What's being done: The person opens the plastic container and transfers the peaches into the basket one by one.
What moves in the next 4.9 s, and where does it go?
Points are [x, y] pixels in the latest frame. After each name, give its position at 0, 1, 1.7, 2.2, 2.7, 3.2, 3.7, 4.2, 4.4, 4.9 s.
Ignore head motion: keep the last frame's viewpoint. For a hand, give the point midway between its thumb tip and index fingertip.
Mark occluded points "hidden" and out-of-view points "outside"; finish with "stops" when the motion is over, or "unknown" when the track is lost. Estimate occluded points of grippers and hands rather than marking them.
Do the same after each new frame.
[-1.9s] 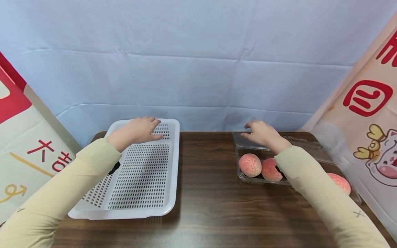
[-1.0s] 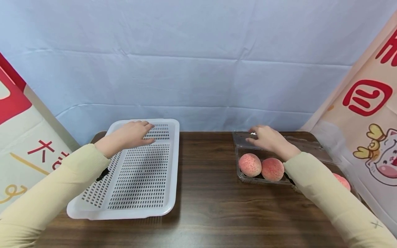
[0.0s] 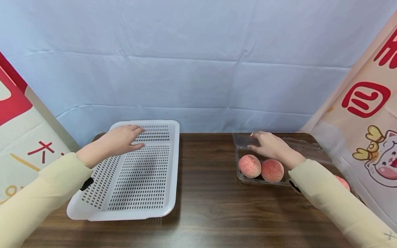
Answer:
left hand: [149, 138] [137, 145] [130, 151] [126, 155] [122, 157] [119, 158] [118, 160] [115, 161] [112, 162] [108, 162]
right hand: [254, 142] [255, 146] [256, 148] [257, 150] [257, 150] [255, 152] [255, 153] [254, 156] unknown

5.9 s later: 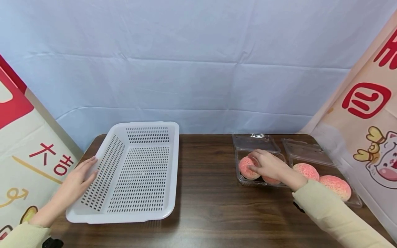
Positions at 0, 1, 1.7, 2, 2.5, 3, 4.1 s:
pink and yellow peach: [250, 168] [250, 168] [249, 168] [249, 168] [249, 168] [250, 166] [248, 158]
right hand: [252, 161] [250, 164] [246, 165] [246, 165] [246, 167] [247, 164] [246, 157]

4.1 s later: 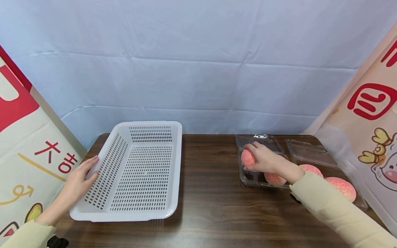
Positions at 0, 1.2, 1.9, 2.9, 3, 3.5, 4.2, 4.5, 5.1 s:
pink and yellow peach: [251, 158] [241, 155] [233, 154] [223, 151] [222, 150] [217, 146] [211, 144] [207, 142] [200, 142]
right hand: [249, 157] [238, 155] [230, 154] [220, 151] [219, 151] [214, 148] [208, 145] [205, 144] [197, 143]

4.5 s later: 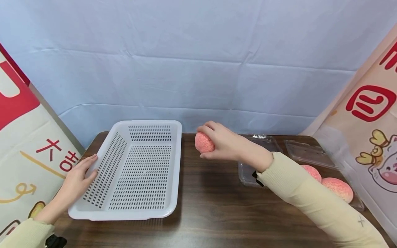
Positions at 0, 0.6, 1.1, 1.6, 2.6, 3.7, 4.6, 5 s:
pink and yellow peach: [206, 142] [199, 142] [192, 142] [183, 143] [168, 146] [152, 151] [142, 153] [137, 155]
right hand: [204, 144] [197, 143] [189, 143] [180, 144] [166, 148] [150, 153] [140, 155] [134, 157]

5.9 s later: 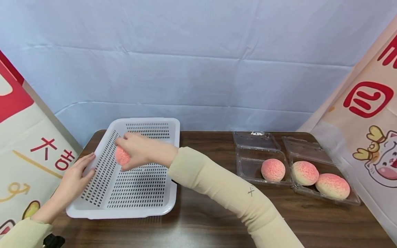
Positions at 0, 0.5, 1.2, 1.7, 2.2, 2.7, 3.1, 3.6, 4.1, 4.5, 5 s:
pink and yellow peach: [126, 155] [124, 157] [122, 159] [120, 163] [121, 168] [124, 176] [129, 184] [134, 186] stops
right hand: [123, 157] [122, 159] [118, 162] [116, 165] [116, 171] [119, 178] [125, 184] [132, 187] [130, 182] [133, 176] [135, 174]

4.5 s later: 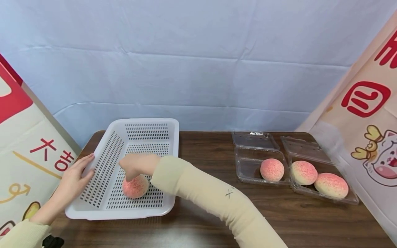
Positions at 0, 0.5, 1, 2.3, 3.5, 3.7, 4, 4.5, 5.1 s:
right hand: [132, 176] [135, 174] [138, 172] [155, 163] [175, 156] [178, 155] [184, 154] [191, 154] [198, 154]

